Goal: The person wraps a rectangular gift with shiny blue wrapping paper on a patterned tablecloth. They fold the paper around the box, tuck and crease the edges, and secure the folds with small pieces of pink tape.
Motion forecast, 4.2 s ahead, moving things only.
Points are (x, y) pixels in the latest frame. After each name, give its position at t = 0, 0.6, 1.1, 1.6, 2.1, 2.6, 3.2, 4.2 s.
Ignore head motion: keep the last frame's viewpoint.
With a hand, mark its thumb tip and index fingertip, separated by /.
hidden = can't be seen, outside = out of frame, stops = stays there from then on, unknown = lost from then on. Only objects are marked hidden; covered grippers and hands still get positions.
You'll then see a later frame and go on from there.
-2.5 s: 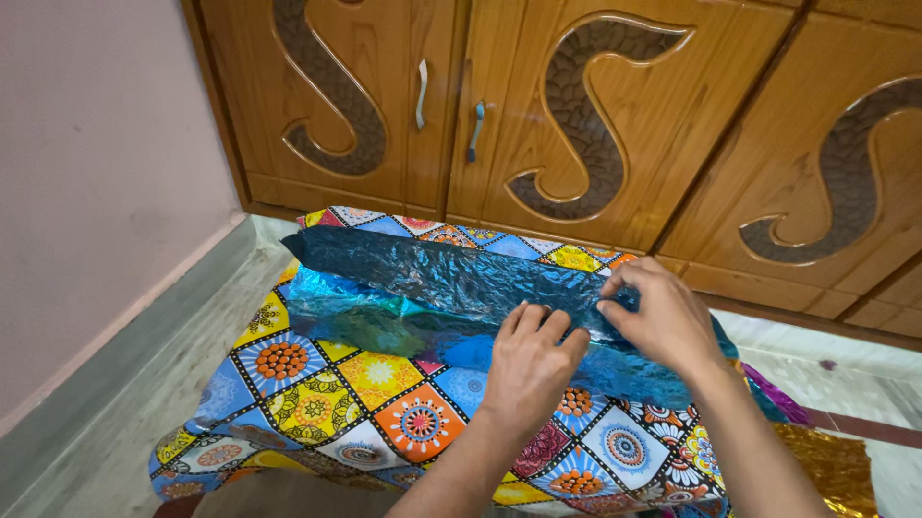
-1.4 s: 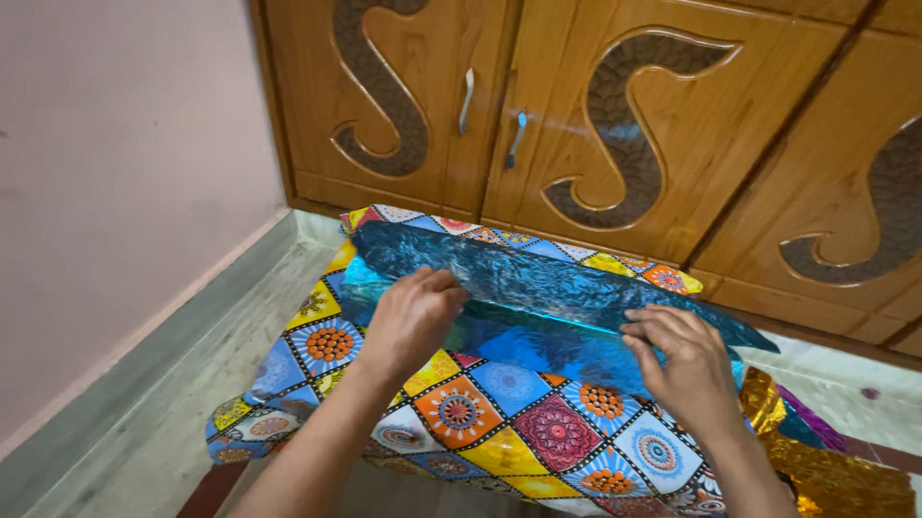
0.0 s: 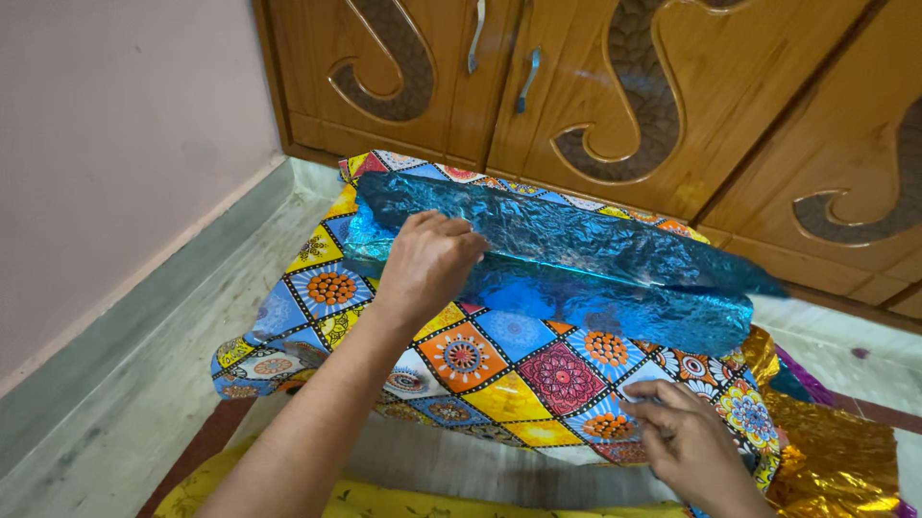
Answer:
right hand: (642, 425)/(625, 411) (545, 389)/(522, 374) (583, 398)/(556, 386) (474, 401)/(465, 370) (453, 399)/(453, 390) (479, 408)/(475, 400) (512, 264)/(511, 255) (507, 240)/(515, 229)

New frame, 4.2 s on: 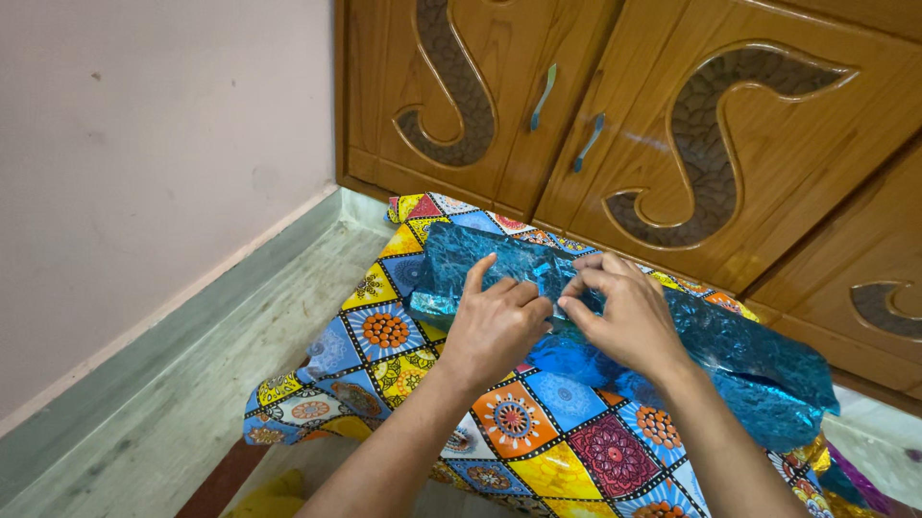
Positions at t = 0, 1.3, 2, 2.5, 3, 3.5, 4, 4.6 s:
gift in shiny blue wrapping paper: (612, 324) (611, 328) (595, 335) (596, 338) (593, 336) (601, 330) stops
left hand: (545, 329)/(539, 319) (574, 340)/(581, 328) (612, 355)/(625, 340) (607, 356)/(623, 339) (607, 357)/(622, 341) (605, 357)/(625, 336) (615, 362)/(625, 337) (631, 367)/(622, 345)
right hand: (566, 305)/(575, 295) (642, 394)/(649, 342) (753, 492)/(749, 467) outside outside (659, 416)/(664, 411) (643, 359)/(646, 353) (643, 352)/(647, 346)

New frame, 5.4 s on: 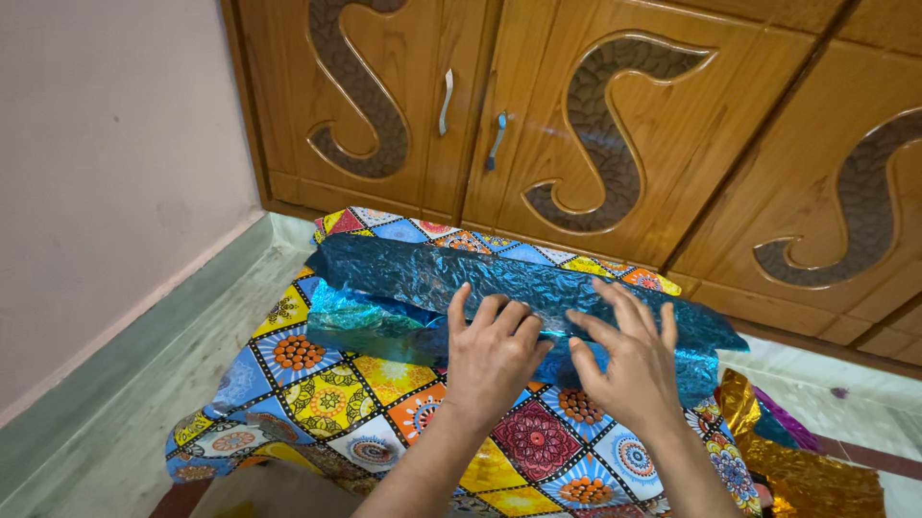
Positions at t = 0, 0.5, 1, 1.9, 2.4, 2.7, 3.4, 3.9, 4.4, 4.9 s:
gift in shiny blue wrapping paper: (516, 315) (529, 317) (513, 314) (539, 326) (539, 320) (545, 323) (552, 343) (551, 347) (541, 325) (543, 333)
left hand: (549, 346)/(537, 326) (521, 349)/(534, 312) (533, 368)/(523, 366) (488, 282)/(498, 279) (513, 319)/(496, 284) (530, 340)/(513, 297) (504, 418)/(525, 324) (505, 413)/(502, 370) (550, 435)/(530, 419) (541, 463)/(539, 450)
right hand: (572, 344)/(562, 318) (629, 361)/(639, 324) (565, 260)/(573, 254) (590, 284)/(579, 297) (556, 348)/(579, 299) (548, 422)/(570, 314) (551, 445)/(569, 350) (601, 413)/(583, 353) (583, 386)/(571, 338) (585, 399)/(573, 343)

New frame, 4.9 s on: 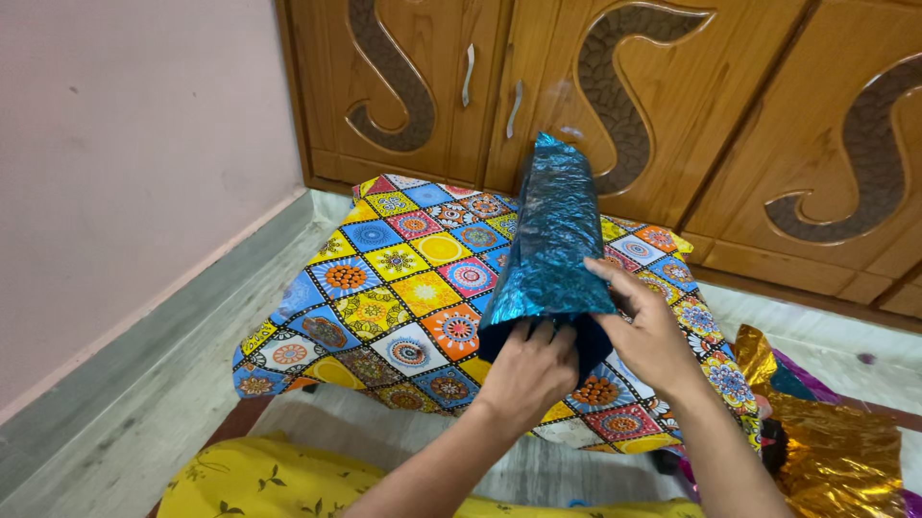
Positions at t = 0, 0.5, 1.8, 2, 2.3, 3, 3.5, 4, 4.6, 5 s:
left hand: (556, 374)/(555, 364) (570, 423)/(562, 421) (581, 431)/(605, 407) (453, 282)/(486, 250) (469, 336)/(519, 290) (496, 339)/(517, 332) (551, 337)/(526, 298) (536, 360)/(535, 298) (540, 359)/(563, 305) (550, 341)/(557, 331)
right hand: (594, 312)/(584, 265) (579, 339)/(584, 280) (611, 338)/(589, 315) (611, 354)/(613, 300) (577, 391)/(581, 304) (588, 380)/(570, 336) (582, 387)/(571, 331) (605, 345)/(595, 332) (566, 364)/(588, 325) (557, 363)/(582, 310)

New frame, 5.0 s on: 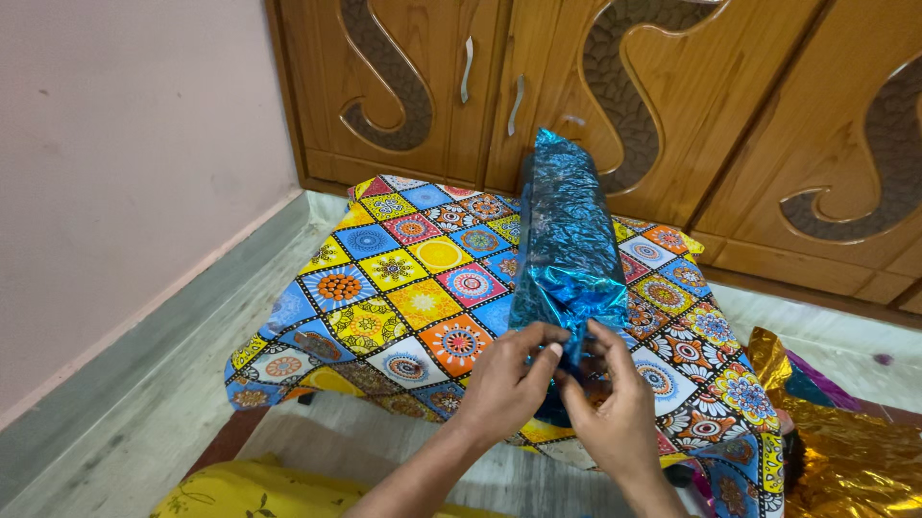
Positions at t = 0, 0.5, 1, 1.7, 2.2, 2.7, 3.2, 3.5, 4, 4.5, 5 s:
gift in shiny blue wrapping paper: (568, 259) (567, 261) (563, 252) (570, 257) (574, 269) (580, 275) (579, 269) (576, 265) stops
left hand: (553, 352)/(560, 340) (539, 393)/(565, 335) (563, 353)/(570, 326) (581, 388)/(557, 310) (545, 336)/(536, 289) (562, 371)/(575, 297) (576, 372)/(576, 334) (595, 383)/(588, 319) (574, 380)/(581, 327) (553, 361)/(550, 344) (563, 368)/(579, 348)
right hand: (561, 374)/(587, 319) (581, 350)/(587, 333) (567, 376)/(583, 353) (602, 362)/(621, 321) (586, 400)/(613, 336) (652, 365)/(658, 353) (596, 382)/(613, 345) (636, 368)/(635, 333) (611, 356)/(621, 345) (606, 373)/(606, 355) (603, 394)/(606, 357)

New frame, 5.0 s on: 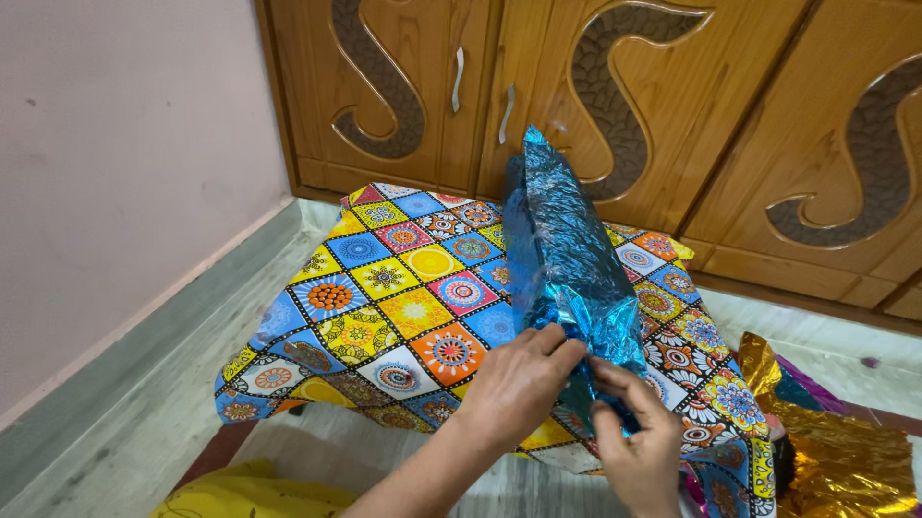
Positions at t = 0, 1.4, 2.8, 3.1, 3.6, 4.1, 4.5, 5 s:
left hand: (556, 376)/(572, 356) (568, 378)/(596, 344) (583, 363)/(609, 353) (577, 370)/(609, 343) (572, 391)/(590, 374) (572, 394)/(607, 355) (592, 413)/(566, 389) (587, 381)/(582, 378)
right hand: (597, 402)/(599, 365) (616, 379)/(624, 367) (651, 412)/(630, 405) (630, 395)/(631, 381) (608, 393)/(623, 360) (590, 400)/(620, 367) (615, 378)/(619, 369) (594, 408)/(606, 374)

